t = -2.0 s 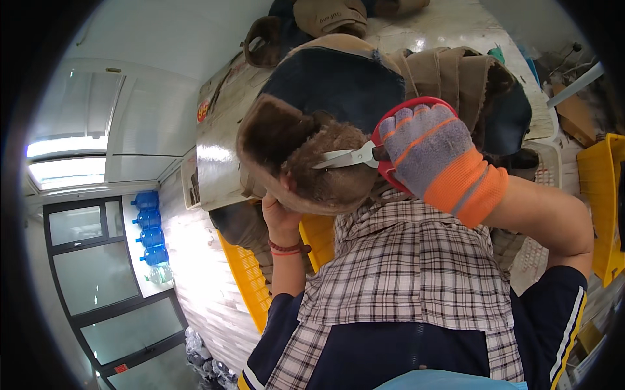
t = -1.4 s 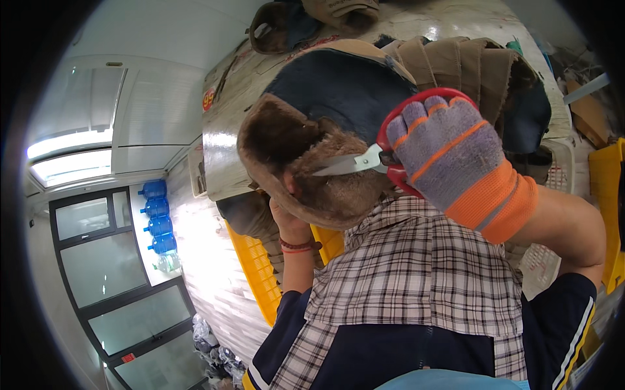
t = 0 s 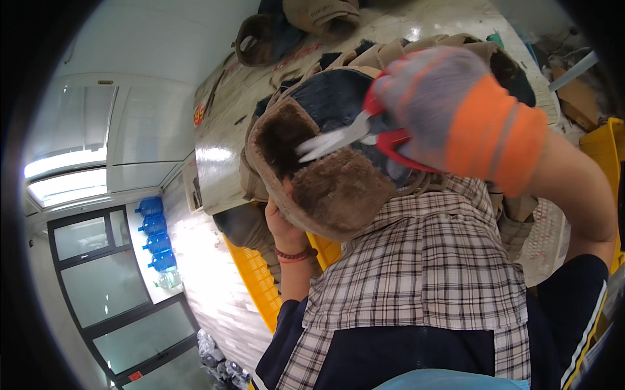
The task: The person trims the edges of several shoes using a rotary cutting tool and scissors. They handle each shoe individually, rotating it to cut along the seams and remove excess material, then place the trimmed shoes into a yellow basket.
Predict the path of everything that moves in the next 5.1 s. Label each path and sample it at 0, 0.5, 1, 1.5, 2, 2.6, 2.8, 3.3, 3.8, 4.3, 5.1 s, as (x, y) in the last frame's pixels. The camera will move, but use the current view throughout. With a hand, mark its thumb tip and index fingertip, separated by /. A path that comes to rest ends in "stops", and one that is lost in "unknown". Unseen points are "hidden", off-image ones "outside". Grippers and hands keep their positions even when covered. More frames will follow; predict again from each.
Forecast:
red-handled scissors: (369, 129) (581, 175) (501, 65) (531, 114) (540, 128) (391, 182) (378, 190) (362, 193) (464, 142) (584, 199) (519, 84)
tan and navy fur-lined shoe upper: (327, 156) (528, 146) (510, 85) (516, 87) (516, 87) (516, 87) (516, 87) (516, 87) (516, 87) (516, 87) hidden
tan and navy fur-lined shoe upper: (322, 17) (322, 17) (322, 17) outside (246, 47) (351, 180) (346, 183) (347, 181) (370, 175) (566, 167) (538, 96)
long nested stack of tan shoe uppers: (352, 60) (352, 60) (347, 89) (347, 82) stops
left hand: (274, 192)/(284, 176) (456, 75)/(448, 69) (433, 50)/(422, 32) (326, 24)/outside (200, 93)/(217, 66) (320, 219)/(325, 192) (323, 220)/(327, 189) (325, 219)/(328, 195) (334, 205)/(344, 173) (419, 87)/(423, 54) outside
right hand: (397, 134)/(392, 105) (533, 154)/(548, 127) (475, 55)/(471, 46) (526, 115)/(512, 102) (516, 133)/(527, 103) (418, 183)/(418, 166) (409, 194)/(409, 167) (401, 197)/(397, 182) (463, 172)/(471, 140) (552, 173)/(567, 158) (508, 84)/(507, 79)

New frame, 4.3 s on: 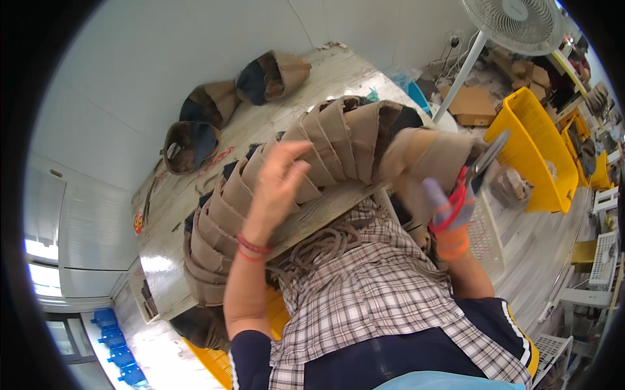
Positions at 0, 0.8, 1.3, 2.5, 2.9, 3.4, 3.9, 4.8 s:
red-handled scissors: (467, 180) (396, 131) (442, 158) (348, 244) (360, 230) (449, 146) (422, 100) hidden
tan and navy fur-lined shoe upper: (430, 171) (409, 130) (403, 133) stops
tan and navy fur-lined shoe upper: (273, 78) (273, 78) (275, 72) (303, 270) (302, 259) (310, 248) (280, 228) (395, 159)
left hand: (308, 169)/(307, 143) (253, 93)/(261, 96) (273, 64)/(264, 76) (288, 321)/(263, 297) (291, 313)/(263, 285) (301, 300)/(273, 280) (260, 304)/(225, 289) (391, 230)/(368, 213)
right hand: (429, 181)/(439, 163) (383, 133)/(382, 129) (423, 161)/(422, 151) (356, 242)/(348, 228) (368, 233)/(360, 217) (429, 150)/(430, 147) (420, 104)/(429, 96) (385, 257)/(390, 210)

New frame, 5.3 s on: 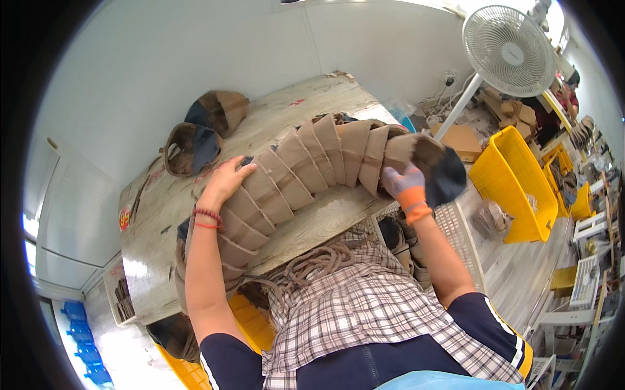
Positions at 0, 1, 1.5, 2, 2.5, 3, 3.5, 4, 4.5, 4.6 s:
tan and navy fur-lined shoe upper: (425, 168) (399, 97) (381, 103) (379, 104) (361, 101) (350, 97) (341, 110) (341, 106) hidden hidden
long nested stack of tan shoe uppers: (293, 171) (244, 164) (224, 147) (238, 142) (205, 184) (192, 202) (182, 182) (180, 197) (177, 215) (177, 215)
yellow plastic basket: (220, 346) (220, 346) (220, 346) (220, 346) (220, 346) (220, 346) (220, 346) (220, 346) (220, 346) outside
left hand: (254, 167)/(244, 155) (168, 312)/(165, 290) (151, 329)/(156, 331) (258, 77)/(248, 92) (285, 114)/(253, 98) (141, 331)/(141, 317) (120, 292)/(122, 276) (137, 304)/(137, 284) (247, 351)/(235, 357) (265, 339)/(247, 344)
right hand: (389, 167)/(389, 160) (354, 111)/(348, 98) (333, 112)/(328, 100) (322, 108)/(318, 97) (337, 112)/(327, 112) (326, 100)/(321, 94) (314, 113)/(307, 100) (345, 114)/(334, 109) (359, 110)/(343, 109) (364, 132)/(358, 122)

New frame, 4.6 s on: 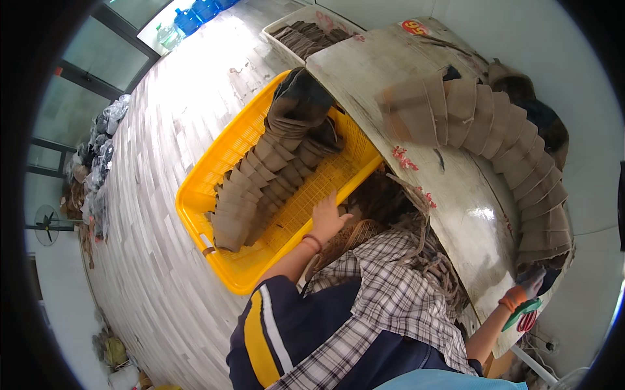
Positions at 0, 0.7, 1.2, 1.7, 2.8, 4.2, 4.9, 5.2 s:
long nested stack of tan shoe uppers: (508, 139) (508, 139) (508, 139) (508, 139) (508, 139) (523, 144) (520, 132) (515, 134)
yellow plastic basket: (275, 182) (254, 176) (215, 183) (218, 188) (259, 209) (280, 200) stops
nested stack of tan shoe uppers: (264, 168) (247, 167) (229, 168) (227, 166) (267, 234) (321, 216) stops
left hand: (344, 208)/(334, 189) (267, 237)/(271, 230) (221, 152)/(221, 146) (261, 148)/(255, 151) (280, 233)/(277, 233) (390, 75)/(400, 77) (411, 58)/(422, 64) (386, 63)/(403, 68)
right hand: (541, 273)/(543, 266) (516, 265)/(523, 262) (516, 265)/(524, 264) (516, 266)/(523, 263) (513, 265)/(520, 262) (557, 234)/(556, 227) (560, 224)/(560, 214) (567, 230)/(567, 214)

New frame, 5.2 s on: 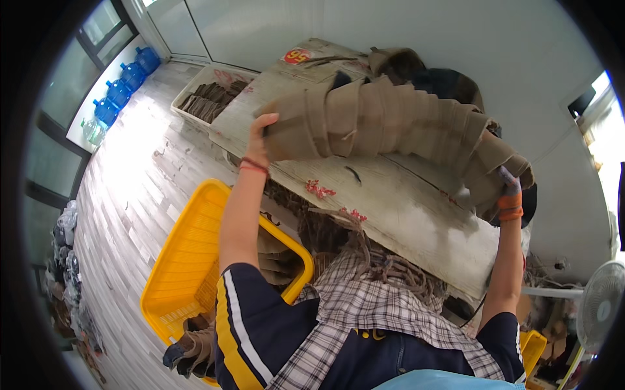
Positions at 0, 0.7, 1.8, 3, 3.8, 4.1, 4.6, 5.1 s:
long nested stack of tan shoe uppers: (405, 122) (375, 142) (384, 160) (417, 172) (378, 147) (377, 142) (377, 138) (259, 190)
left hand: (269, 116)/(287, 111) (226, 148)/(240, 137) (240, 129)/(263, 124) (448, 150)/(444, 142) (320, 121)/(310, 101) (238, 129)/(250, 123) (252, 128)/(263, 123) (166, 254)/(169, 234)
right hand: (504, 172)/(498, 159) (484, 189)/(491, 184) (417, 164)/(413, 154) (460, 211)/(463, 204) (471, 206)/(467, 195) (465, 199)/(465, 189) (463, 199)/(464, 188) (386, 176)/(381, 164)

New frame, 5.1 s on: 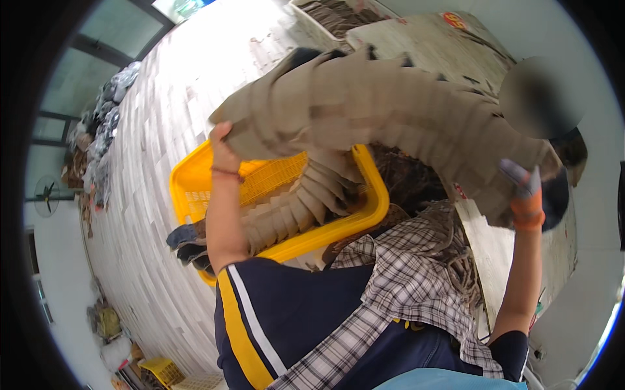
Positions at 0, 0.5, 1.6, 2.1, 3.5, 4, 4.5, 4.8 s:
long nested stack of tan shoe uppers: (391, 105) (273, 150) (262, 180) (294, 154) hidden hidden hidden hidden
yellow plastic basket: (276, 200) (276, 200) (276, 200) (314, 188) hidden hidden hidden hidden
short nested stack of tan shoe uppers: hidden hidden hidden hidden (410, 311) (405, 325) (526, 349) (546, 260)
left hand: (228, 126)/(242, 109) (163, 232)/(173, 217) (324, 142)/(315, 136) (313, 89)/(305, 92) (496, 293)/(499, 301) (495, 293)/(500, 301) (516, 298)/(525, 284) (532, 199)/(535, 184)
right hand: (505, 170)/(504, 157) (318, 132)/(319, 127) (495, 212)/(501, 201) (475, 203)/(482, 190) (404, 308)/(424, 300) (391, 334)/(394, 332) (522, 340)/(524, 344) (534, 310)/(536, 309)

